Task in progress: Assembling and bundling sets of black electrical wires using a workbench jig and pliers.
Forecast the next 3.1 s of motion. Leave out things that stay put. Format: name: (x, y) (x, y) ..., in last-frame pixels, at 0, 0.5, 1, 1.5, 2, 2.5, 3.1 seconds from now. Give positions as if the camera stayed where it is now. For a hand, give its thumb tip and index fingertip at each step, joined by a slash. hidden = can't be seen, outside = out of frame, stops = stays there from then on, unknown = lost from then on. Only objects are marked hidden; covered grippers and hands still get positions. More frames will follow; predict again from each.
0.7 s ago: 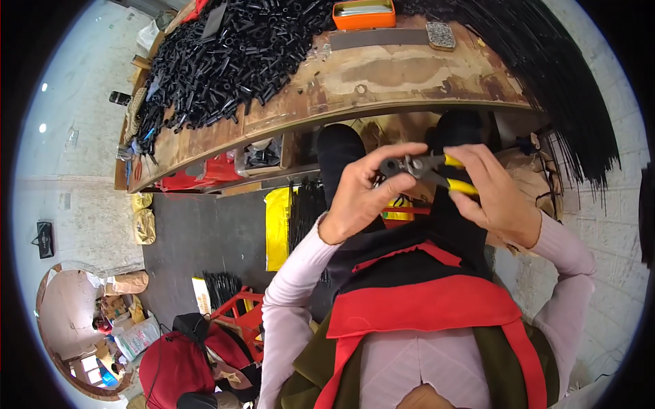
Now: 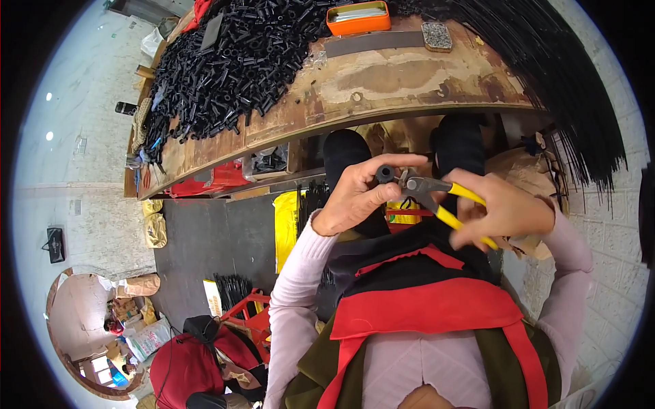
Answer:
yellow-handled pliers: (436, 196) (416, 186) (424, 179) (425, 165) (436, 45) (457, 11) (440, 125)
black wire bundle with tubular plastic hub: (386, 175) (374, 180) (378, 173) (377, 156) (383, 120) (388, 136) (390, 158)
left hand: (406, 189)/(417, 159) (398, 191)/(404, 170) (399, 185)/(402, 168) (396, 168)/(400, 137) (380, 116)/(400, 117) (386, 131)/(406, 131) (380, 159)/(403, 132)
right hand: (456, 219)/(441, 190) (442, 201)/(422, 170) (452, 195)/(437, 174) (431, 179)/(442, 165) (454, 48)/(448, 40) (444, 28)/(446, 32) (408, 155)/(406, 157)

